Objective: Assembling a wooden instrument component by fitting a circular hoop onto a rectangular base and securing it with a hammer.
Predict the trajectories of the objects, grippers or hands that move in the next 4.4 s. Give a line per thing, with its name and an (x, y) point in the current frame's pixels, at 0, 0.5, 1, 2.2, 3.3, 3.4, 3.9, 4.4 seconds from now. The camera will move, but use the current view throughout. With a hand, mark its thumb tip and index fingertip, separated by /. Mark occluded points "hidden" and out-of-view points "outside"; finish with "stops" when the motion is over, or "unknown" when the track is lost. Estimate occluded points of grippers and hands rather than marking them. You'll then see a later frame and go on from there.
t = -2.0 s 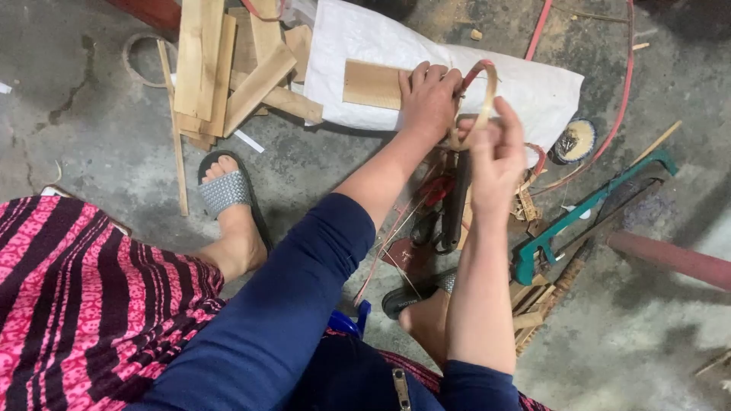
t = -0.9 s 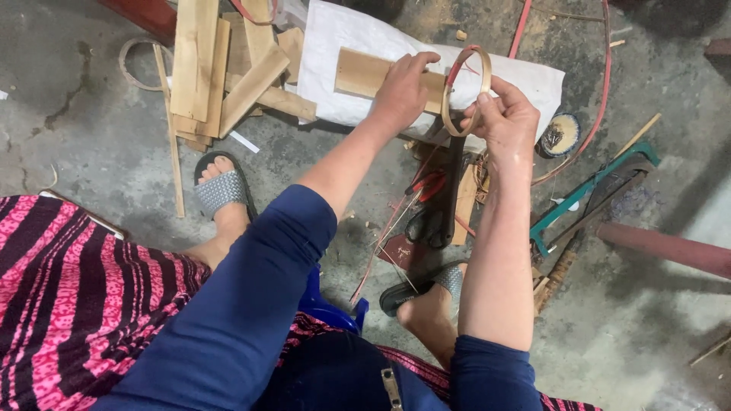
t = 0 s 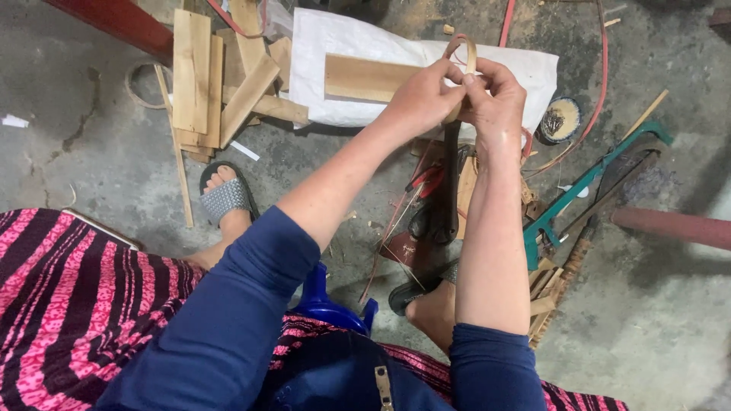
bamboo hoop with red tie: (459, 64) (460, 65) (463, 71) (460, 79) (457, 79) (457, 79) (434, 75) (457, 80)
claw hammer: (451, 160) (451, 160) (449, 156) (470, 139) (477, 133) (474, 131) (454, 154) (454, 154)
left hand: (466, 84)/(461, 88) (459, 98)/(451, 111) (454, 97)/(451, 110) (451, 94)/(448, 109) (442, 100)/(445, 108) (442, 101)/(441, 113) (438, 97)/(438, 105) (443, 106)/(437, 112)
right hand: (466, 75)/(468, 62) (462, 74)/(471, 63) (437, 169)/(450, 161) (456, 145)/(461, 139) (461, 143)/(477, 137) (459, 142)/(475, 133) (413, 119)/(426, 100) (452, 111)/(452, 98)

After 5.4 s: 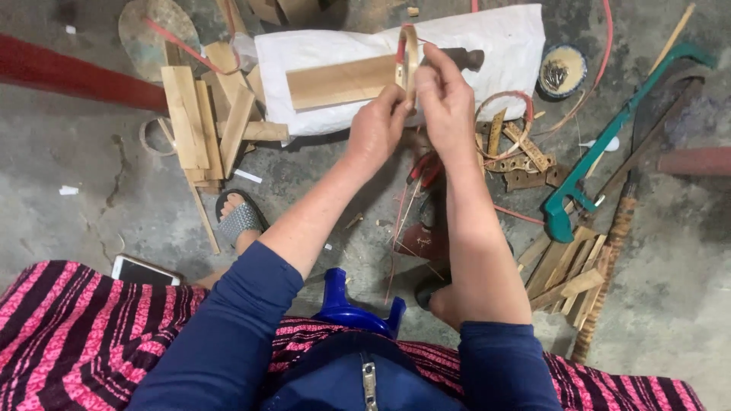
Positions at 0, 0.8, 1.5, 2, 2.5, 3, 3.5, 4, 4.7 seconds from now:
bamboo hoop with red tie: (407, 69) (406, 68) (397, 71) (392, 70) (395, 69) (395, 70) (388, 77) (388, 80) (397, 80)
rectangular wooden board: (345, 82) (346, 85) (338, 87) (333, 85) (341, 92) (345, 98) (337, 97) stops
left hand: (409, 105)/(402, 108) (380, 99)/(382, 69) (397, 90)/(390, 51) (392, 84)/(386, 60) (374, 79)/(375, 58) (385, 89)/(378, 52) (368, 110)/(367, 64) (388, 93)/(388, 72) (387, 90)/(382, 70)
right hand: (422, 73)/(428, 47) (420, 75)/(424, 42) (405, 76)/(409, 42) (402, 75)/(405, 40) (405, 71)/(411, 38) (405, 77)/(411, 42) (398, 81)/(401, 49) (400, 87)/(406, 53) (397, 90)/(402, 57)

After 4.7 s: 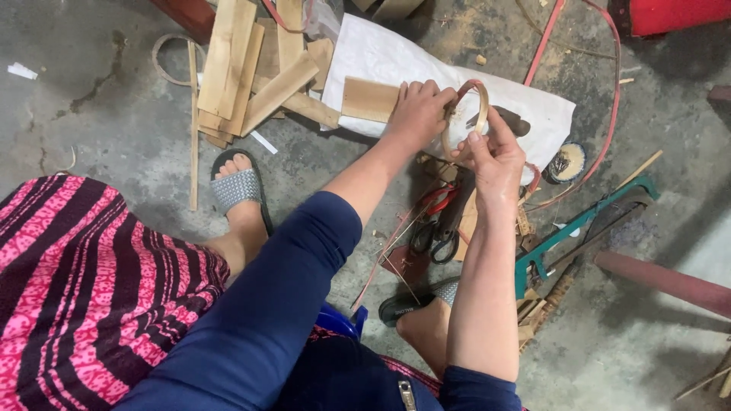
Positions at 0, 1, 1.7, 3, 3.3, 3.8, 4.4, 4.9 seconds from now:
bamboo hoop with red tie: (466, 121) (462, 122) (457, 137) (456, 113) (455, 119) (459, 122) stops
claw hammer: (467, 187) (494, 165) (493, 162) (495, 156) (477, 159) (470, 178) (469, 187) (469, 187)
left hand: (444, 123)/(449, 103) (443, 121)/(446, 106) (446, 115)/(451, 101) (449, 125)/(454, 105) (446, 120)/(459, 92) (442, 124)/(455, 110) (446, 122)/(456, 106) (454, 121)/(460, 104)
right hand: (473, 133)/(490, 107) (480, 171)/(498, 163) (466, 166)/(479, 165) (480, 166)/(483, 167) (466, 170)/(470, 166) (463, 177)/(478, 171) (489, 104)/(487, 83) (457, 87)/(451, 86)

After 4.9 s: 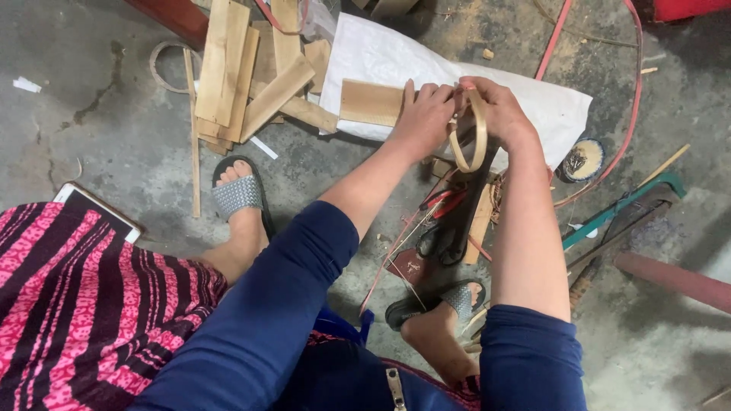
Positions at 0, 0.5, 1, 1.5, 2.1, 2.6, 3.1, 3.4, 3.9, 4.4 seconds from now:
bamboo hoop with red tie: (468, 127) (465, 129) (467, 129) (455, 123) (451, 126) (456, 131) (465, 93) (468, 93) (462, 101) (465, 105)
rectangular wooden board: (394, 106) (394, 106) (393, 106) (390, 107) (402, 106) (400, 97) (446, 58) (447, 60) (451, 60) (456, 62)
left hand: (458, 121)/(465, 103) (450, 123)/(469, 98) (440, 118)/(453, 115) (447, 126)/(442, 102) (409, 56)/(400, 41) (422, 136)/(423, 138) (427, 121)/(432, 97) (443, 119)/(428, 115) (439, 113)/(428, 113) (445, 114)/(445, 104)
right hand: (461, 86)/(456, 85) (452, 93)/(446, 86) (451, 88)/(447, 89) (456, 93)/(450, 90) (453, 104)/(447, 98) (455, 112)/(455, 103) (463, 108)/(469, 109) (462, 111)/(468, 109) (470, 110)/(471, 110) (470, 115)/(470, 114)

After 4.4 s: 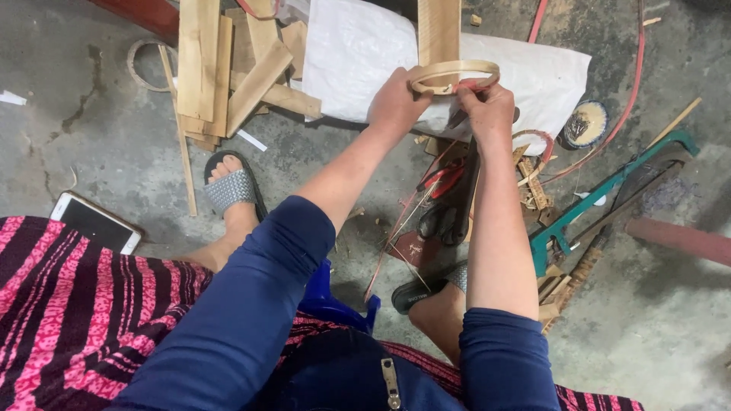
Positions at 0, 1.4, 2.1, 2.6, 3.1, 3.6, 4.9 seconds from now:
rectangular wooden board: (440, 32) (438, 28) (437, 33) (433, 33) (428, 31) (426, 37) (430, 41)
claw hammer: (471, 174) (471, 174) (472, 162) (493, 166) (450, 135) (452, 137) (454, 147)
left hand: (432, 90)/(432, 78) (431, 91)/(426, 83) (430, 89)/(427, 79) (431, 88)/(428, 76) (429, 90)/(426, 77) (426, 91)/(421, 97) (423, 97)/(426, 101)
right hand: (460, 88)/(460, 87) (447, 91)/(450, 92) (459, 169)/(485, 154) (484, 165)/(489, 164) (448, 141)/(457, 137) (449, 140)/(456, 143) (448, 148)/(453, 151)

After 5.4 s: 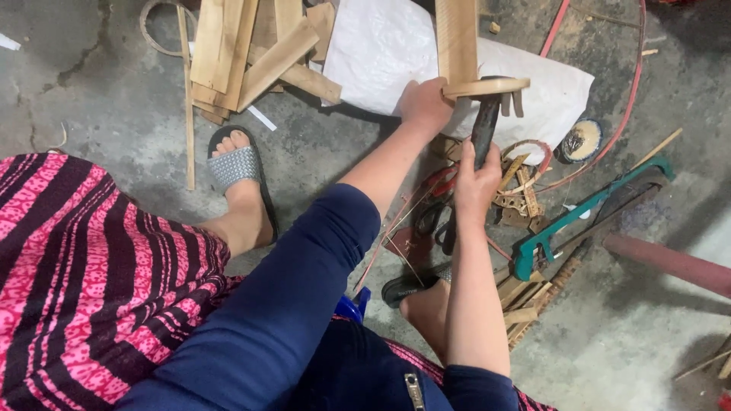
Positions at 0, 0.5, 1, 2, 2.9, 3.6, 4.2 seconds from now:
bamboo hoop with red tie: (485, 88) (486, 84) (483, 91) (480, 46) (705, 144) outside outside
rectangular wooden board: (457, 41) (459, 40) (460, 38) (473, 41) outside outside outside
claw hammer: (481, 142) (483, 147) (477, 147) (440, 231) stops
left hand: (446, 95)/(447, 99) (447, 93)/(447, 99) (451, 95)/(448, 87) (456, 77)/(466, 84) (722, 222)/outside outside (713, 227)/outside
right hand: (469, 145)/(471, 146) (467, 150)/(469, 153) (463, 147)/(468, 152) (460, 166)/(465, 166) outside outside outside

